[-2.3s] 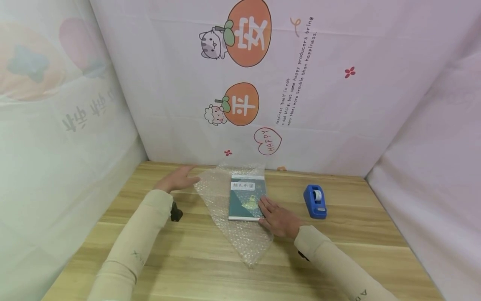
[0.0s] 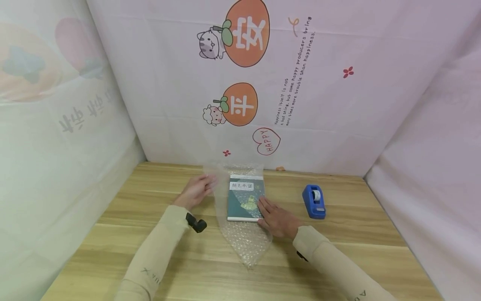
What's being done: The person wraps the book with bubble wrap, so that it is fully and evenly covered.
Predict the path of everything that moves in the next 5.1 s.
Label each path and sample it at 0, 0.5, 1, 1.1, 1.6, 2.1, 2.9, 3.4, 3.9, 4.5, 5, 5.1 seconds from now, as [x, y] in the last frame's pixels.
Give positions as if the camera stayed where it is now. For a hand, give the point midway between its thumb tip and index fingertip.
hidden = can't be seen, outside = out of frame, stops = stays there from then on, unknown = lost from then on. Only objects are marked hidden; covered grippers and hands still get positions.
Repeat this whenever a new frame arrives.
left hand: [217, 177] [232, 175] [242, 178] [243, 179] [247, 182] [249, 185] [253, 197] [253, 201] stops

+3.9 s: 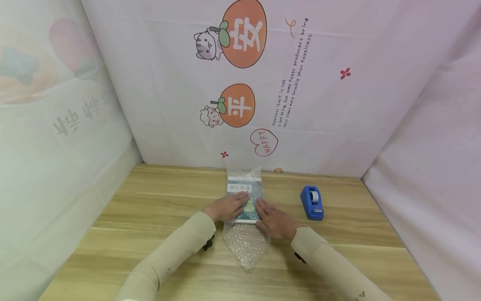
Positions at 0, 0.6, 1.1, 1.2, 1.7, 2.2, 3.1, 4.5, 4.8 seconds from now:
sheet of bubble wrap: [245, 212] [245, 212] [245, 213] [245, 213] [245, 213] [245, 213] [245, 213] [246, 207] [246, 203]
left hand: [251, 203] [251, 203] [250, 203] [251, 203] [250, 203] [248, 207] [250, 254] [251, 236] [251, 219]
right hand: [261, 214] [262, 203] [261, 196] unknown

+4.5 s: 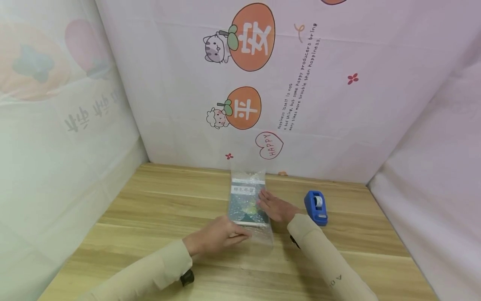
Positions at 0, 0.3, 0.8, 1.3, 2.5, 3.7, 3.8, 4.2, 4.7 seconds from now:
left hand: [254, 238] [254, 221] [254, 201] [251, 193] [251, 195] [256, 227] [256, 227] unknown

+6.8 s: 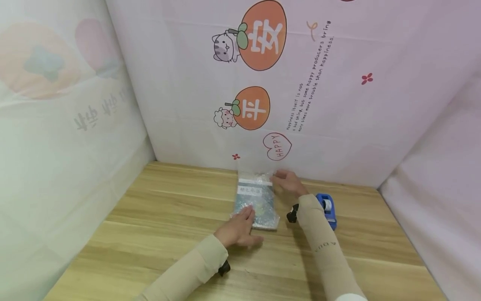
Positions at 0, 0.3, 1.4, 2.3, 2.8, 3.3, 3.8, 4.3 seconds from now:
right hand: [279, 175] [278, 174] [274, 167] [258, 168] [259, 183] [259, 195] [259, 201] [259, 205]

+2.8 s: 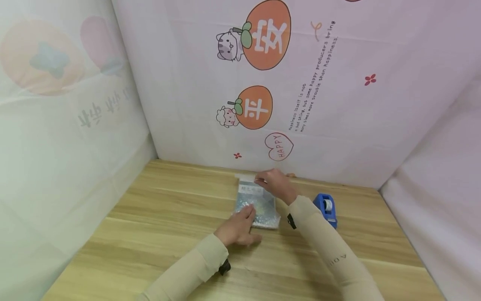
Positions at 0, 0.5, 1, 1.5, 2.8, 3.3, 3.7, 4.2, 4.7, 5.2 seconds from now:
right hand: [260, 182] [260, 194] [260, 201] [260, 205] [256, 216] [257, 215] unknown

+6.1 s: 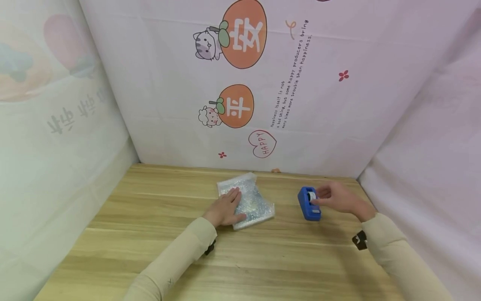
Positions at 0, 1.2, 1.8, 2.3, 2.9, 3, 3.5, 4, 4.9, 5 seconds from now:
strip of clear tape: hidden [314, 206] [314, 206] [315, 206] [316, 207] [317, 207] [318, 210] [317, 215] stops
right hand: [318, 197] [320, 212] [322, 212] [322, 211] [323, 213] [323, 214] [327, 213] [328, 221] [324, 220] [324, 221]

